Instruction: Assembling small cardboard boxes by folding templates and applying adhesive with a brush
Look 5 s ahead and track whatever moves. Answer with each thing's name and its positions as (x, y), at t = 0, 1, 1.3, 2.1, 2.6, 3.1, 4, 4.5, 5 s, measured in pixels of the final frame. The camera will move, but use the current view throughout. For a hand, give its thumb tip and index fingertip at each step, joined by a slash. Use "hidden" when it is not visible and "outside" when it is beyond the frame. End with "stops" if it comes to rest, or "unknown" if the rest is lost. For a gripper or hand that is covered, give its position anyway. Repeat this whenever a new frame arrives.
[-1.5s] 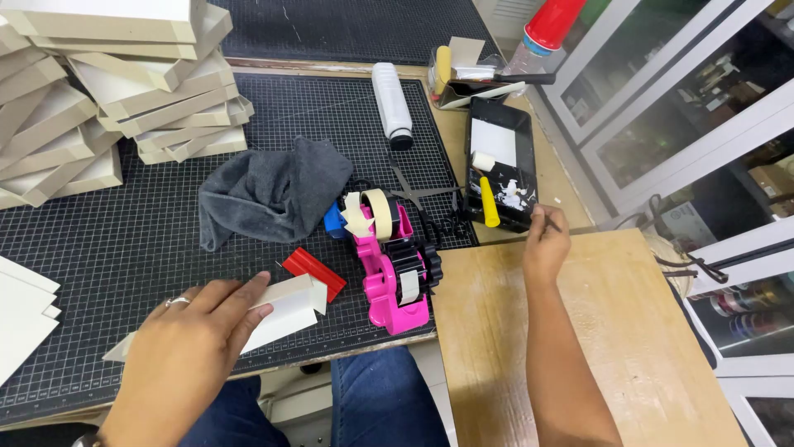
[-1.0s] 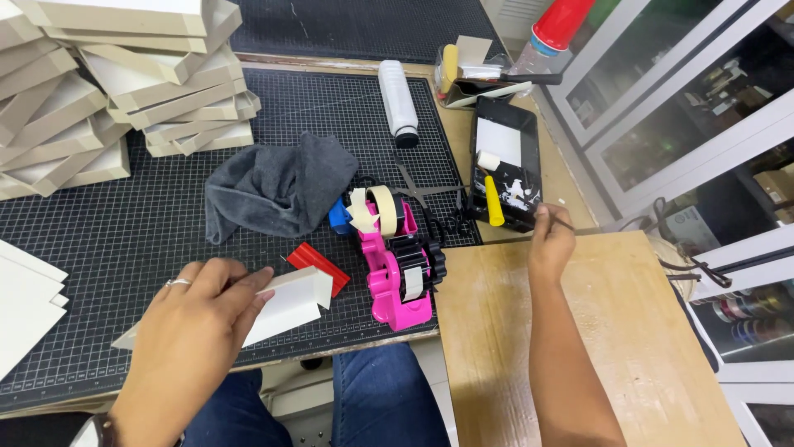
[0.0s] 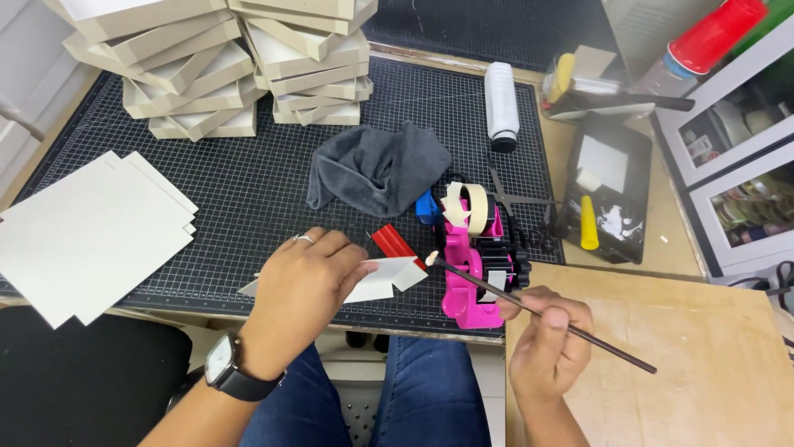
thin dark glue brush: (541, 313) (527, 308) (533, 312) (549, 320) (547, 319) (536, 313) (526, 303) (543, 313) (698, 319)
right hand: (556, 314)/(534, 305) (538, 309)/(517, 300) (548, 310)/(524, 301) (563, 319)/(537, 313) (560, 315)/(535, 311) (554, 312)/(528, 305) (541, 299)/(519, 296) (562, 310)/(534, 307) (701, 301)/(684, 289)

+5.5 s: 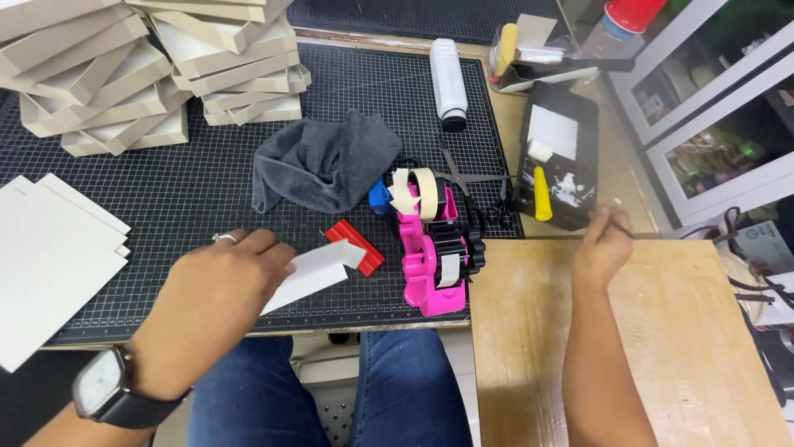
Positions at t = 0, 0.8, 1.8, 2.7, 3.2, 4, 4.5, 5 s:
white cardboard box template: (283, 281) (283, 262) (311, 264) stops
thin dark glue brush: (608, 219) (614, 232) (419, 374) (426, 379) (422, 383) (413, 384) (424, 384) (426, 382)
left hand: (287, 269)/(276, 276) (264, 225)/(264, 178) (312, 214)/(281, 164) (311, 213)/(283, 164) (313, 212)/(290, 165) (316, 214)/(292, 166) stops
right hand: (607, 213)/(598, 209) (635, 233)/(619, 228) (446, 369)/(429, 355) (468, 384)/(450, 368) (471, 395)/(448, 375) (449, 391)/(426, 375) (470, 398)/(446, 379) (470, 397)/(446, 375)

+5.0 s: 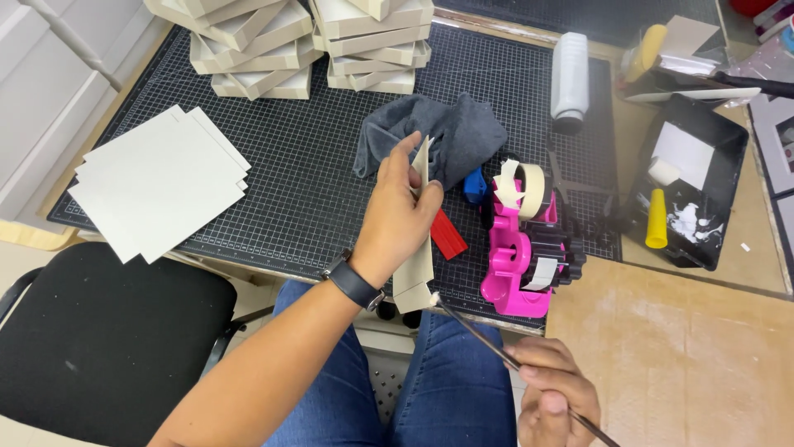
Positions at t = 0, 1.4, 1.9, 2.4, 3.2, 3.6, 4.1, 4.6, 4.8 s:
white cardboard box template: (416, 233) (416, 234) (415, 226) (418, 232) (401, 221) (365, 265) (346, 264) (308, 248) (313, 250)
thin dark glue brush: (525, 371) (681, 344) (693, 262) (681, 258) stops
left hand: (430, 186)/(418, 136) (431, 187)/(418, 136) (429, 184)/(415, 136) (431, 184)/(420, 136) (398, 186)/(391, 129) (362, 231)/(381, 189) (360, 236)/(368, 206) (328, 232)/(346, 227) (341, 231)/(356, 226)
right hand: (557, 401)/(530, 373) (712, 369)/(705, 359) (691, 264)/(697, 243) (416, 323)/(436, 280) (437, 300)/(469, 276) (403, 199)/(464, 145) (405, 207)/(447, 167) (412, 178)/(428, 157) (421, 173)/(428, 172)

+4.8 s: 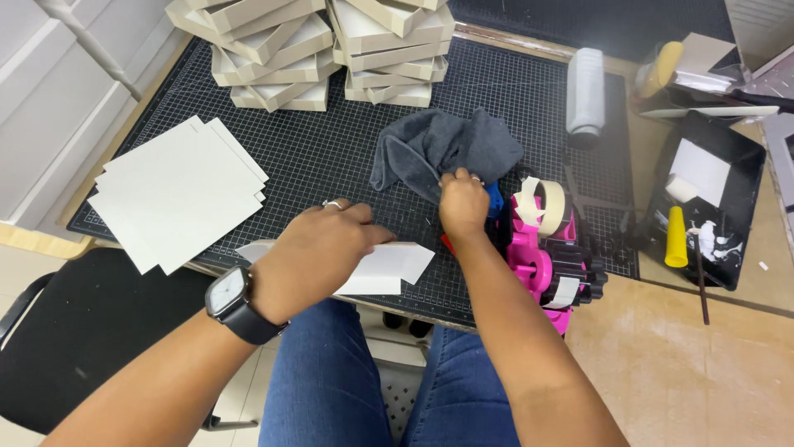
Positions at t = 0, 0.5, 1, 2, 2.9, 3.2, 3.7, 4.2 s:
white cardboard box template: (341, 266) (349, 266) (354, 266) (378, 264) (381, 260) stops
left hand: (369, 248)/(383, 243) (399, 247)/(400, 233) (402, 236)/(406, 219) (452, 262)/(445, 258) (450, 291)/(461, 260) stops
right hand: (439, 186)/(446, 184) (449, 178)/(453, 165) (434, 254)/(422, 235) (441, 291)/(448, 262) stops

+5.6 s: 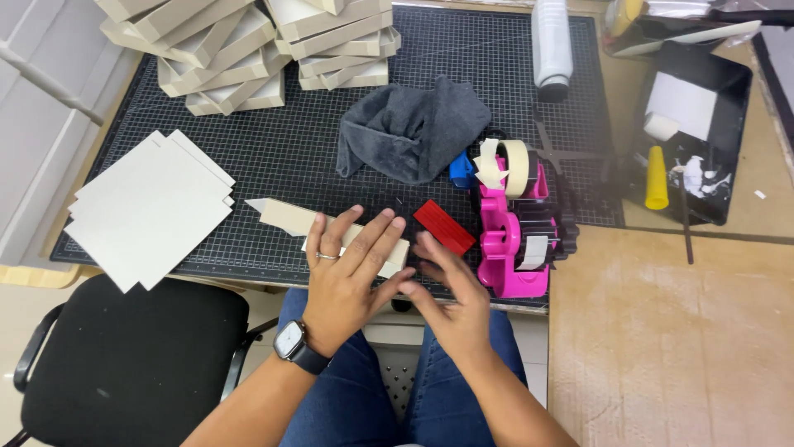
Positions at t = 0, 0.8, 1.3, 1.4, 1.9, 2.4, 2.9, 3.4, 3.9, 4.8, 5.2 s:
white cardboard box template: (333, 236) (331, 235) (331, 236) (331, 235) (331, 236) (328, 237) (326, 238) (328, 240) (328, 241) (341, 289) (351, 304)
red plastic squeegee: (444, 227) (444, 227) (444, 227) (444, 227) (444, 227) (444, 227) (444, 227) (444, 227) (444, 227) (428, 228) (399, 251)
piece of masking tape: (533, 252) (513, 259) (407, 251) (404, 251) (402, 254) (398, 260) (396, 263) (398, 263) hidden hidden hidden
left hand: (414, 268)/(402, 222) (412, 265)/(403, 222) (411, 266)/(400, 221) (410, 266)/(397, 219) (409, 267)/(400, 223) (407, 272)/(405, 231) (388, 261)/(404, 235) (391, 264)/(405, 233) (394, 260)/(405, 231) (330, 228)/(346, 209) (339, 247)/(354, 223)
right hand: (402, 283)/(425, 238) (513, 260)/(519, 255) (417, 245)/(422, 191) (411, 244)/(420, 189) (409, 249)/(418, 194) (406, 259)/(402, 214) (402, 261)/(397, 238) (403, 258)/(400, 246) (417, 243)/(409, 249) (431, 240)/(439, 213) (409, 260)/(415, 220)

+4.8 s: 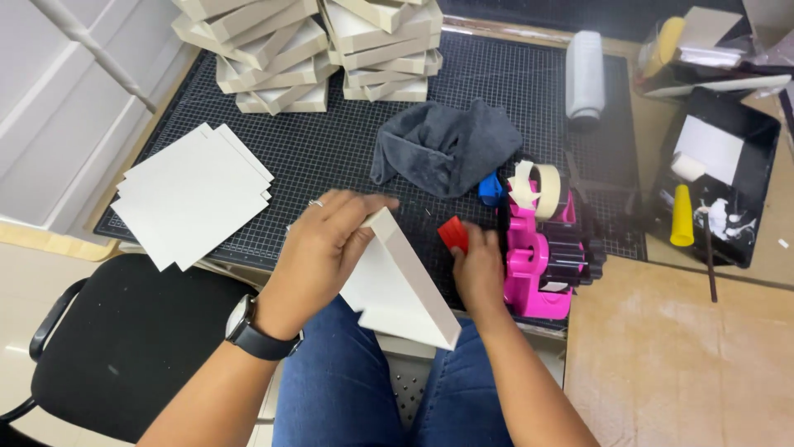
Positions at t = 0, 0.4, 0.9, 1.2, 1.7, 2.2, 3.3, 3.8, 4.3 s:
white cardboard box template: (385, 279) (392, 295) (397, 314) (398, 310) (346, 242) (378, 224) (404, 207) stops
red plastic squeegee: (455, 237) (450, 247) (432, 263) (457, 219) (445, 225) stops
left hand: (381, 222)/(396, 206) (387, 240)/(402, 220) (414, 252)/(423, 237) (410, 248)/(418, 234) (369, 174)/(353, 125) (386, 156)/(362, 127) (428, 273)/(443, 235) (428, 275)/(444, 240) (430, 275)/(449, 242)
right hand: (455, 251)/(465, 225) (453, 258)/(460, 223) (435, 275)/(438, 243) (454, 225)/(465, 193) (457, 233)/(470, 206) (367, 288)/(361, 268) (440, 270)/(432, 268) stops

